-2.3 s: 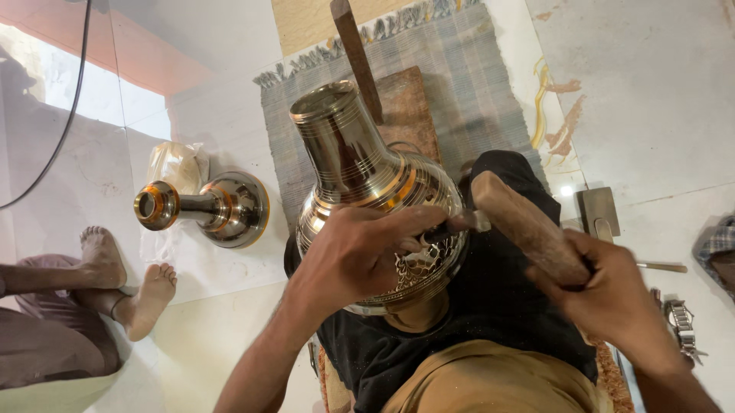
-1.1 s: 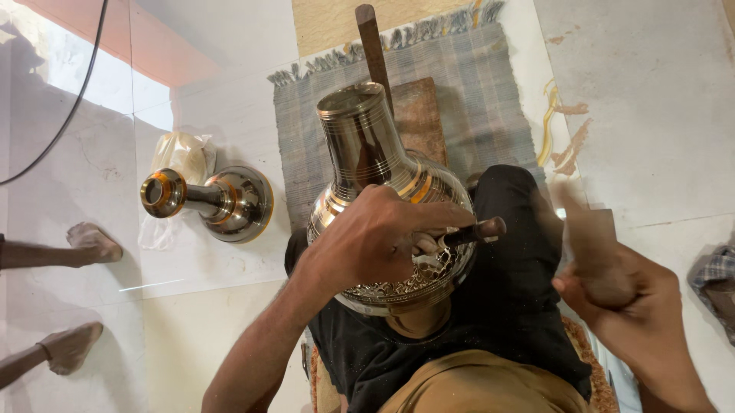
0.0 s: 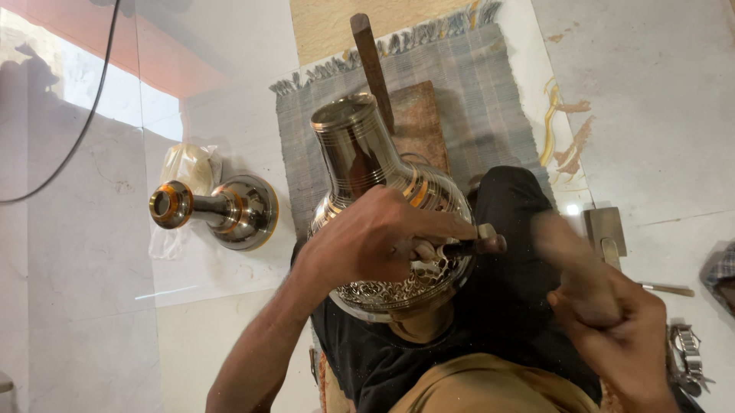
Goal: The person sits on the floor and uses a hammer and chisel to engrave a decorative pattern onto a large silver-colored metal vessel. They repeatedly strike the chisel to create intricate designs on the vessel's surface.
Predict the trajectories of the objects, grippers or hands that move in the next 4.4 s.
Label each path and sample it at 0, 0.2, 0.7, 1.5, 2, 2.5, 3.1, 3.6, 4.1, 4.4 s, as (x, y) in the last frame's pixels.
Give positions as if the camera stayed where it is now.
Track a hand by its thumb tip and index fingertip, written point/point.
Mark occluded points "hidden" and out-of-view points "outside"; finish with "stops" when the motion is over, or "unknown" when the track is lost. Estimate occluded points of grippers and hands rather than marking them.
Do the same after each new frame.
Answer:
large engraved silver metal vessel: (381, 202) (381, 202) (381, 202) (381, 202) (394, 215) (376, 234) (372, 235) (339, 252) stops
flat wooden mallet stick: (574, 266) (636, 283) (560, 262) (603, 239) (530, 266) (523, 279) (568, 297) (594, 299) (619, 316) outside
dark-handled engraving chisel: (466, 248) (471, 253) (478, 238) (467, 232) (320, 204) (280, 207) (284, 175) (376, 299) (422, 340) (435, 347)
left hand: (417, 247)/(480, 233) (415, 249)/(477, 233) (431, 242)/(483, 228) (421, 248)/(472, 223) (346, 226)/(332, 195) (294, 227)/(287, 198) (293, 192)/(293, 164) (353, 304)/(359, 293) (402, 314)/(418, 329) (409, 305)/(432, 327)
right hand: (562, 307)/(569, 304) (564, 294)/(577, 290) (546, 304)/(555, 279) (567, 273)/(576, 270) (506, 291)/(504, 274) (501, 306)/(496, 291) (511, 329)/(515, 317) (521, 338)/(541, 298) (570, 346)/(586, 340) (610, 371)/(627, 365)

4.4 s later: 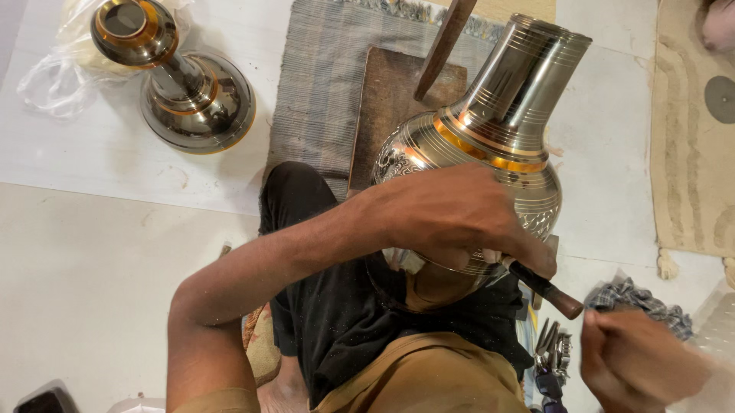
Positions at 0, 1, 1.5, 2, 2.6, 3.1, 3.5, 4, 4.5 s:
flat wooden mallet stick: (660, 365) (610, 342) (705, 331) (717, 351) (624, 309) (684, 354) (670, 356) (691, 326) (612, 343)
dark-handled engraving chisel: (536, 283) (545, 279) (542, 265) (546, 278) (541, 276) (541, 286) (539, 287) (531, 279) (527, 291)
left hand: (496, 245)/(550, 264) (489, 239)/(563, 261) (491, 242)/(548, 240) (481, 243)/(543, 252) (470, 245)/(542, 255) (469, 250)/(547, 260) (465, 252)/(550, 262) (460, 256)/(534, 257) (456, 254)/(534, 269)
right hand: (589, 329)/(603, 325) (558, 315)/(560, 330) (602, 313)/(623, 310) (620, 317)/(640, 300) (595, 308)/(616, 294) (605, 306)/(622, 297) (597, 306)/(619, 296) (585, 302)/(603, 311) (595, 311)/(595, 305)

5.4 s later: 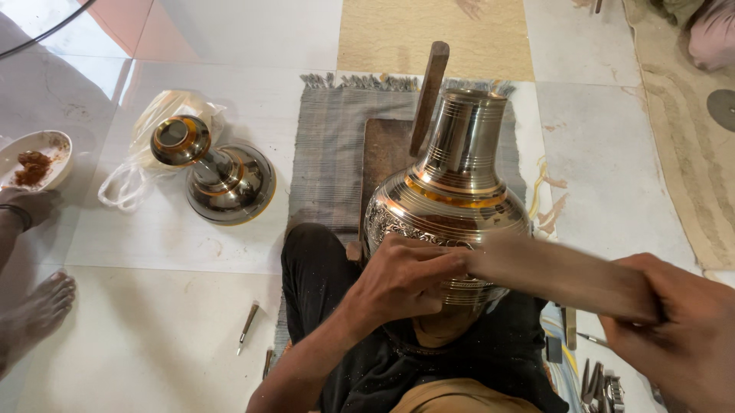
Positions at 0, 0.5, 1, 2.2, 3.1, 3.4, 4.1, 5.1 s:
flat wooden mallet stick: (572, 281) (644, 318) (581, 297) (529, 310) (538, 304) (517, 270) (438, 265) (448, 270)
dark-handled engraving chisel: (471, 271) (490, 279) (489, 286) (473, 281) (474, 276) (461, 266) hidden hidden
left hand: (441, 280)/(476, 258) (448, 281)/(481, 260) (438, 291)/(477, 267) (432, 272)/(471, 261) (431, 274)/(471, 263) (426, 268)/(457, 251) (411, 277)/(424, 273) (406, 281)/(426, 274)
right hand: (596, 313)/(605, 292) (578, 305)/(588, 300) (603, 321)/(599, 295) (517, 357)/(532, 337) (548, 346)/(555, 314) (538, 328)/(550, 300) (564, 306)/(547, 261) (563, 304)/(547, 258)

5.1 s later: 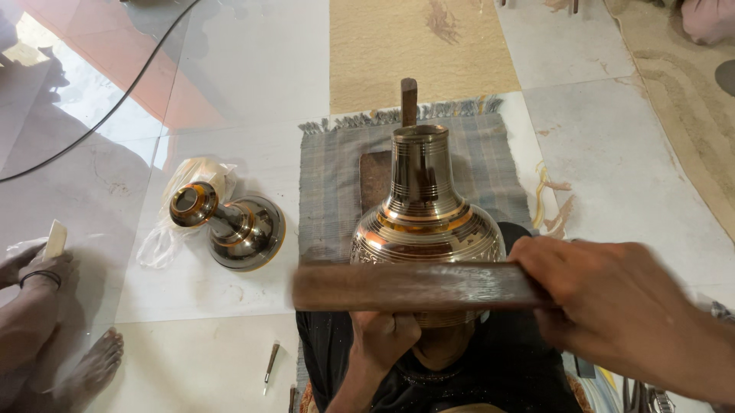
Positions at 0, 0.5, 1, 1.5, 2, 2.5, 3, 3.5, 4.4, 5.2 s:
flat wooden mallet stick: (427, 287) (426, 281) (471, 234) (418, 286) (436, 282) (445, 287) (451, 261) (400, 280) (395, 273) (404, 278)
left hand: (397, 301)/(413, 293) (397, 299)/(406, 296) (419, 285)/(411, 264) (400, 290)/(410, 288) (404, 294)/(425, 280) (415, 307)/(416, 286) (407, 282)/(408, 272) (401, 289)/(409, 290) (408, 288)/(414, 279) (401, 283)/(403, 284)
right hand: (546, 307)/(521, 262) (536, 307)/(519, 269) (497, 309)/(515, 288) (538, 306)/(520, 273) (553, 303)/(530, 258) (556, 312)/(541, 276) (530, 297)/(515, 260) (535, 285)/(519, 246) (524, 285)/(506, 246) (540, 293)/(512, 257)

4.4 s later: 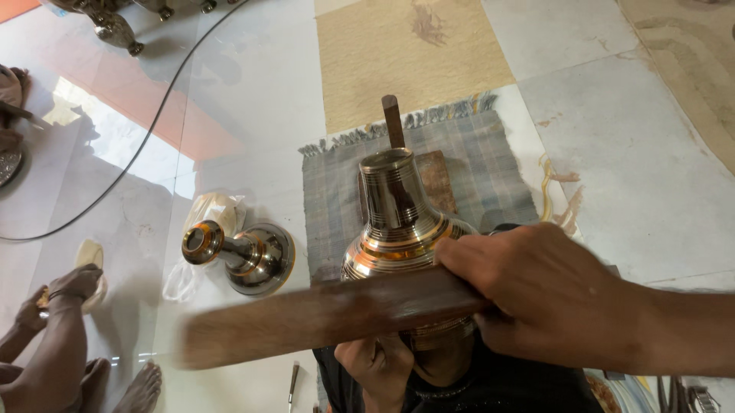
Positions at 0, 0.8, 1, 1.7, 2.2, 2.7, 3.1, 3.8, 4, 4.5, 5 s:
flat wooden mallet stick: (345, 314) (369, 310) (383, 219) (331, 316) (369, 302) (354, 283) (383, 290) (359, 303) (346, 309) (339, 308) (335, 316)
dark-handled engraving chisel: hidden hidden (362, 298) hidden hidden hidden hidden (377, 332) (377, 333) hidden hidden
left hand: (386, 312)/(392, 302) (384, 305)/(387, 306) (391, 312)/(378, 298) (386, 319)/(384, 303) (388, 313)/(396, 310) (389, 310)/(403, 308) (388, 311)/(395, 299) (384, 316)/(365, 300) (386, 319)/(367, 300) (385, 325)/(370, 296) (388, 323)/(386, 305)
right hand: (479, 316)/(457, 276) (508, 316)/(478, 279) (446, 325)/(422, 273) (487, 326)/(444, 287) (523, 310)/(496, 280) (510, 311)/(482, 266) (518, 311)/(492, 272) (516, 283)/(487, 252) (482, 300)/(443, 253) (487, 298)/(465, 261) (477, 310)/(453, 272)

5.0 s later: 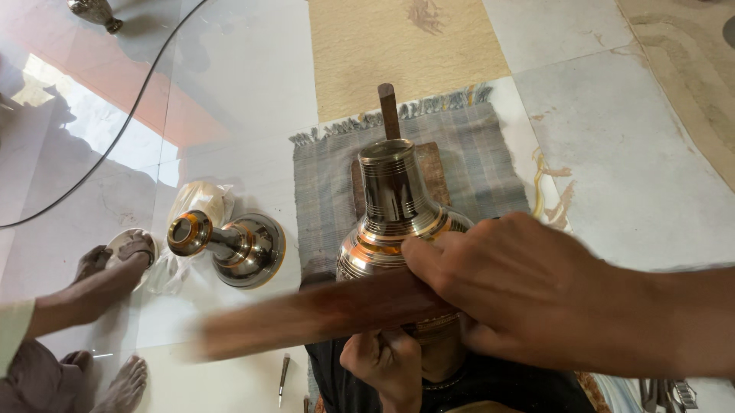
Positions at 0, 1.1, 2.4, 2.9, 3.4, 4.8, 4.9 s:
flat wooden mallet stick: (335, 312) (335, 285) (354, 270) (318, 315) (290, 325) (355, 316) (370, 297)
left hand: (385, 321)/(383, 303) (391, 308)/(365, 290) (386, 302)/(373, 287) (392, 322)/(361, 286) (393, 324)/(378, 289) (394, 324)/(395, 304) (388, 315)/(386, 295)
right hand: (478, 307)/(454, 270) (473, 294)/(426, 254) (483, 261)/(447, 229) (433, 284)/(431, 250) (445, 304)/(423, 259) (517, 315)/(487, 273) (526, 306)/(479, 255)

